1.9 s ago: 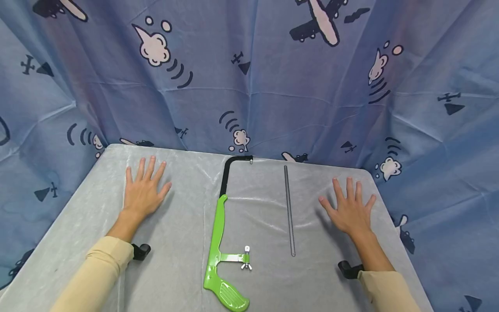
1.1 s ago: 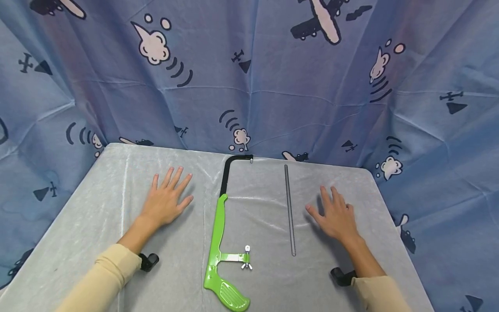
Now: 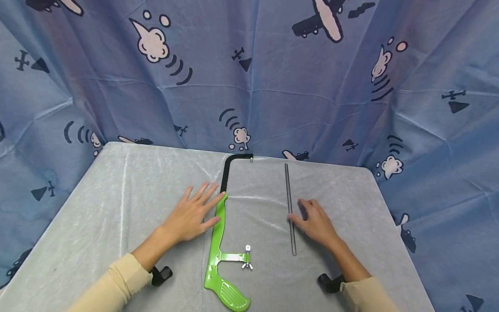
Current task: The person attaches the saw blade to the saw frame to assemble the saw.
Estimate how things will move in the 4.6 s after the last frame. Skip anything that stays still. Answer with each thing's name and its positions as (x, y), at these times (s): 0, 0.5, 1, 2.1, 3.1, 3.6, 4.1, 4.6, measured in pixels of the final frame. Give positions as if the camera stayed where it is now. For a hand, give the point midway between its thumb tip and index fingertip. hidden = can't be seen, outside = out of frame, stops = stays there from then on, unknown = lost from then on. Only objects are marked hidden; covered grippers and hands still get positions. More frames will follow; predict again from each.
thin metal saw blade: (290, 209) (290, 209) (290, 209) (289, 207) (283, 207) (278, 205) (270, 204) (265, 205)
left hand: (231, 205) (241, 219) (248, 230) (249, 245) (249, 252) (249, 253) (242, 259) (245, 256)
right hand: (302, 207) (299, 212) (298, 212) (297, 210) (293, 208) (287, 208) (280, 207) (275, 208)

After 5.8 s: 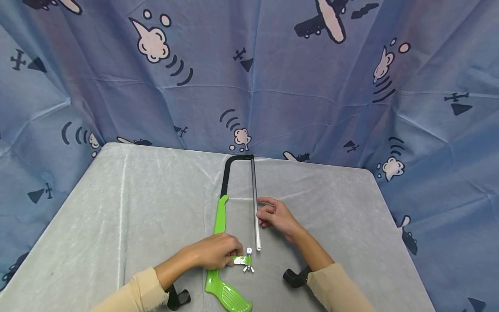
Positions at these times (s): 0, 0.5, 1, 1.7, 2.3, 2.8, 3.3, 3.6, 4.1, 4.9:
right hand: (265, 207) (264, 207) (262, 208) (261, 209) (259, 209) (259, 209) (260, 209) (264, 213) (266, 244) (263, 273)

